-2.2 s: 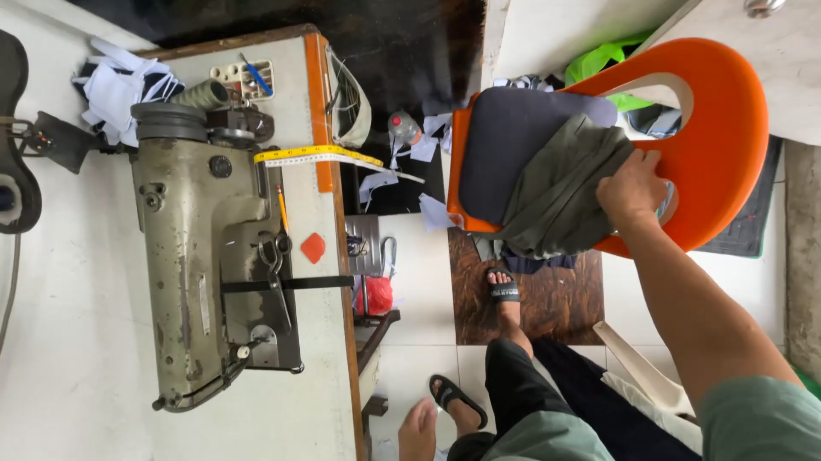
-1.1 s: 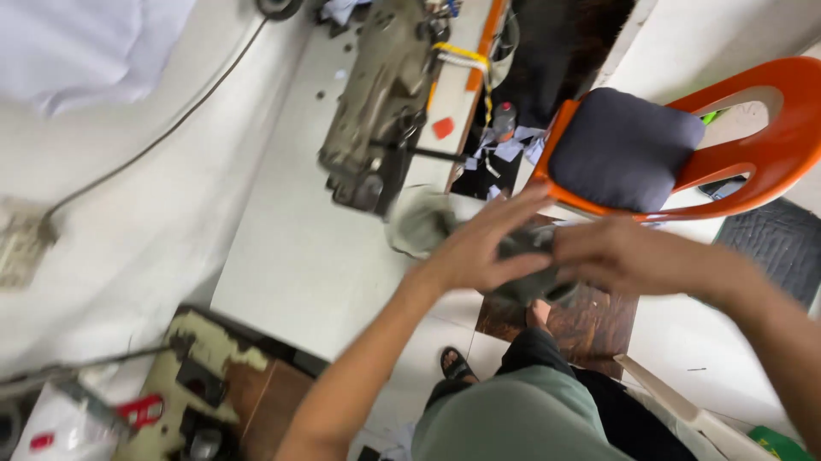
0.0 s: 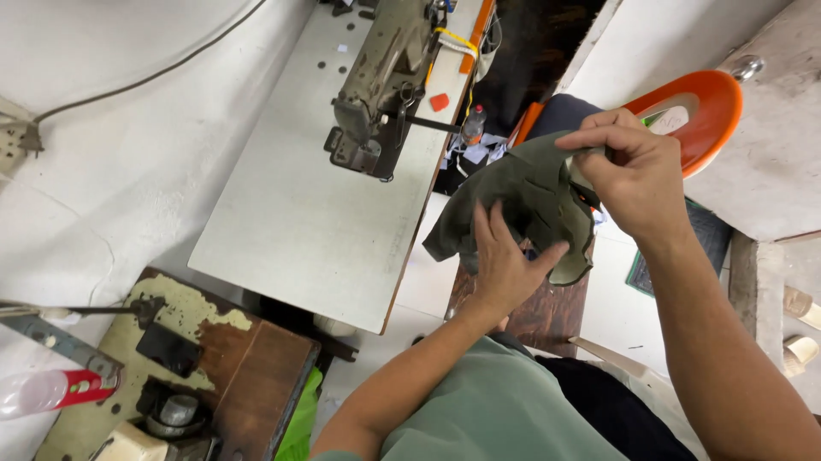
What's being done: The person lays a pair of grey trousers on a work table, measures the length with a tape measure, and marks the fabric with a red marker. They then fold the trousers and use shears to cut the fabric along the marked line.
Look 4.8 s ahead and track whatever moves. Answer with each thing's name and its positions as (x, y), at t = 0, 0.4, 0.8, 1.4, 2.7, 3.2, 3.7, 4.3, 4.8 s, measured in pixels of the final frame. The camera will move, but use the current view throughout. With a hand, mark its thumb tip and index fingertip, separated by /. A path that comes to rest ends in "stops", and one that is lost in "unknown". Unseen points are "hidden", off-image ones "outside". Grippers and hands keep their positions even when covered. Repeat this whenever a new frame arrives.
grey trousers: (526, 211) (532, 220) (506, 255) (448, 260) (272, 206) (281, 233) (301, 229) (316, 222) (318, 227)
left hand: (564, 247)/(497, 201) (536, 151)/(531, 144) (455, 216)/(474, 219) (396, 243)/(395, 235) (180, 244)/(153, 254) (324, 222)/(308, 216) (328, 232)/(304, 228) (383, 272)/(351, 268) (380, 291)/(379, 284)
right hand: (586, 155)/(562, 145) (556, 222)/(566, 207) (583, 224)/(557, 219) (486, 198)/(455, 189) (284, 134)/(266, 103) (394, 232)/(377, 208) (404, 231)/(411, 219) (397, 205)/(397, 204) (399, 220)/(405, 213)

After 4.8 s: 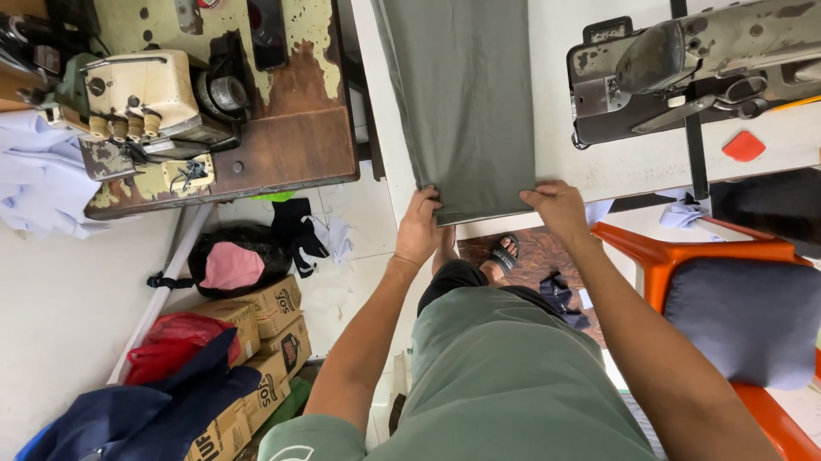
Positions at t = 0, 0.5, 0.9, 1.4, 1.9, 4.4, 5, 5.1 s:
grey trousers: (464, 102) (460, 95) (475, 90) (501, 127) (483, 133) (486, 82) stops
yellow tape measure: hidden hidden hidden hidden hidden (593, 169) (492, 71) (485, 66)
left hand: (432, 212)/(439, 208) (455, 235)/(446, 213) (487, 247)/(479, 254) (402, 44)/(375, 33) (367, 57)/(365, 49) (443, 70)/(446, 71) (467, 41)/(459, 44) outside
right hand: (523, 192)/(536, 190) (514, 216)/(528, 211) (530, 208)/(529, 222) unknown

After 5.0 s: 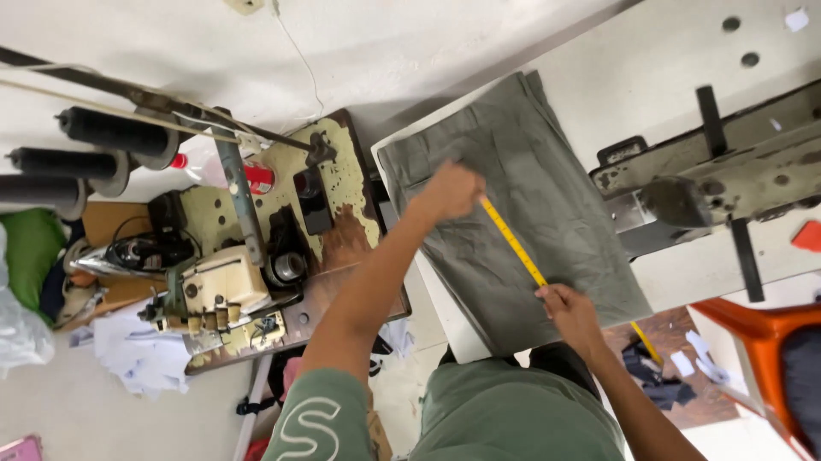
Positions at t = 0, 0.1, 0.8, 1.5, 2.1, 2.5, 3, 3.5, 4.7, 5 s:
grey trousers: (513, 224) (513, 224) (513, 224) (513, 224) (509, 209) (508, 209) (498, 199) (508, 198) (500, 198) (507, 190)
yellow tape measure: (516, 246) (511, 235) (506, 214) (509, 206) (502, 186) (503, 190) (503, 178) (512, 180) (500, 183) (505, 188)
left hand: (485, 196)/(479, 198) (472, 149)/(468, 149) (477, 135)/(470, 137) (468, 126)/(462, 126) (459, 97)/(455, 89) (459, 100)/(458, 96) (444, 77)/(451, 71) (450, 79)/(456, 75) (440, 77)/(445, 75) (460, 86)/(454, 70)
right hand: (544, 287)/(536, 296) (541, 288)/(531, 300) (536, 277)/(526, 287) (548, 281)/(539, 289) (547, 268)/(536, 275) (547, 270)/(537, 276) (561, 285)/(553, 296) (578, 288)/(571, 298) (564, 292)/(559, 307) (564, 296)/(559, 308)

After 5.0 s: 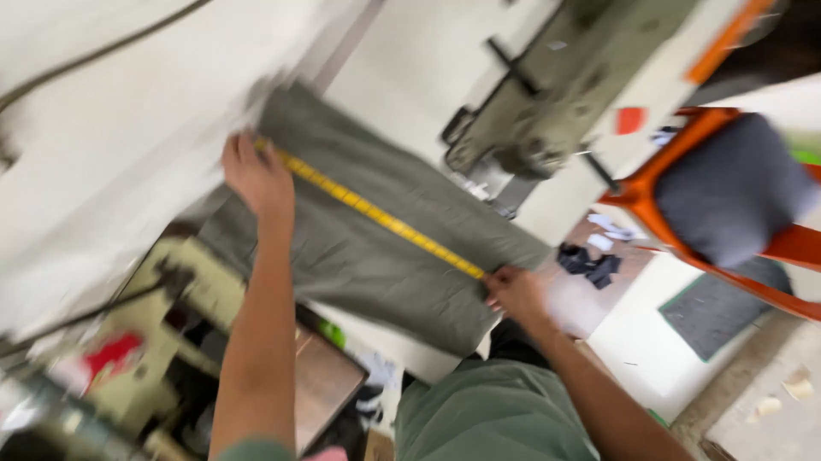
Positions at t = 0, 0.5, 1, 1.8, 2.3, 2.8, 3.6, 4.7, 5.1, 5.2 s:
grey trousers: (378, 224) (369, 227) (388, 233) (377, 240) (390, 236) (431, 274) stops
yellow tape measure: (378, 215) (391, 223) (407, 241) (367, 217) (394, 233) (392, 228) (374, 225) (443, 275) stops
red tailor's chalk marker: (629, 120) (629, 120) (629, 120) (629, 120) (629, 120) (629, 120) (629, 120) (634, 129) (649, 136) (600, 174)
left hand: (273, 144)/(257, 131) (364, 206)/(355, 177) (342, 204)/(342, 206) (323, 190)/(324, 189) (297, 168)/(297, 171) (296, 165)/(296, 167) (459, 278)/(455, 265) (505, 298)/(462, 268) (497, 294)/(460, 267) (496, 292)/(458, 265)
right hand: (486, 278)/(489, 289) (427, 247)/(431, 258) (355, 204)/(357, 218) (415, 251)/(414, 252) (488, 282)/(487, 292) (484, 280)/(489, 290) (472, 277)/(481, 285) (630, 142)/(641, 109) (623, 136)/(630, 136) (588, 179)/(594, 176)

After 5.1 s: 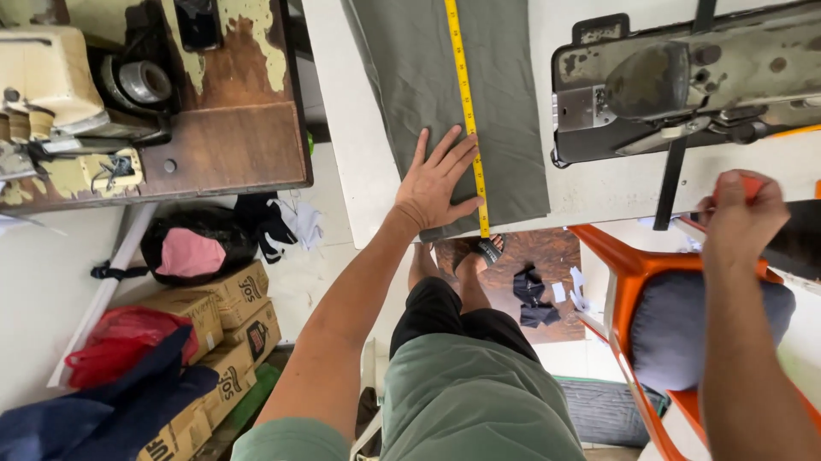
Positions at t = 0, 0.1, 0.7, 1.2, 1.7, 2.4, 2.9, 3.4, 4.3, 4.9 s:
yellow tape measure: (468, 109) (468, 109) (468, 109) (468, 109) (468, 109) (468, 109) (468, 109) (468, 109) (463, 97) (500, 150)
red tailor's chalk marker: (747, 187) (671, 181) (486, 173) (505, 179) (522, 185) (491, 201) (617, 191) (761, 159) (755, 149) (755, 149)
right hand: (722, 172)/(727, 177) (654, 180)/(663, 182) (490, 174)/(484, 173) (506, 177)/(497, 176) (524, 187)/(519, 178) (498, 203)/(490, 201) (620, 202)/(611, 186) (753, 157)/(784, 173) (493, 279)/(491, 274) (588, 361)/(593, 361)

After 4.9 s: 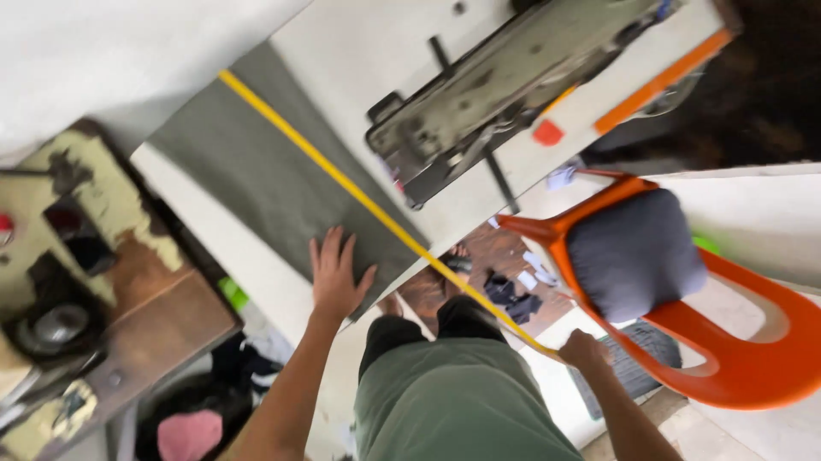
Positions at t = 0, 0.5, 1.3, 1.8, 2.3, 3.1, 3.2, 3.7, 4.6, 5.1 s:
grey trousers: (289, 179) (287, 169) (295, 203) (262, 211) (260, 202) (246, 205) (242, 204) (232, 204) (235, 199) (265, 186)
yellow tape measure: (385, 218) (589, 106) (578, 119) stops
left hand: (376, 267)/(354, 237) (373, 272)/(369, 259) (330, 307)/(333, 307) (297, 252)/(313, 255) (271, 239)/(281, 238) (246, 242)/(265, 229) (246, 243)/(265, 228) (290, 286)/(283, 276) (249, 266)/(256, 260) (302, 268)/(304, 257)
right hand: (557, 337)/(563, 333) (582, 53)/(587, 57) (475, 239)/(465, 219) (330, 263)/(338, 252) (321, 266)/(313, 250) (311, 284)/(295, 257) (311, 274)/(304, 270) (323, 267)/(317, 278) (329, 287)/(332, 304) (440, 196)/(430, 178)

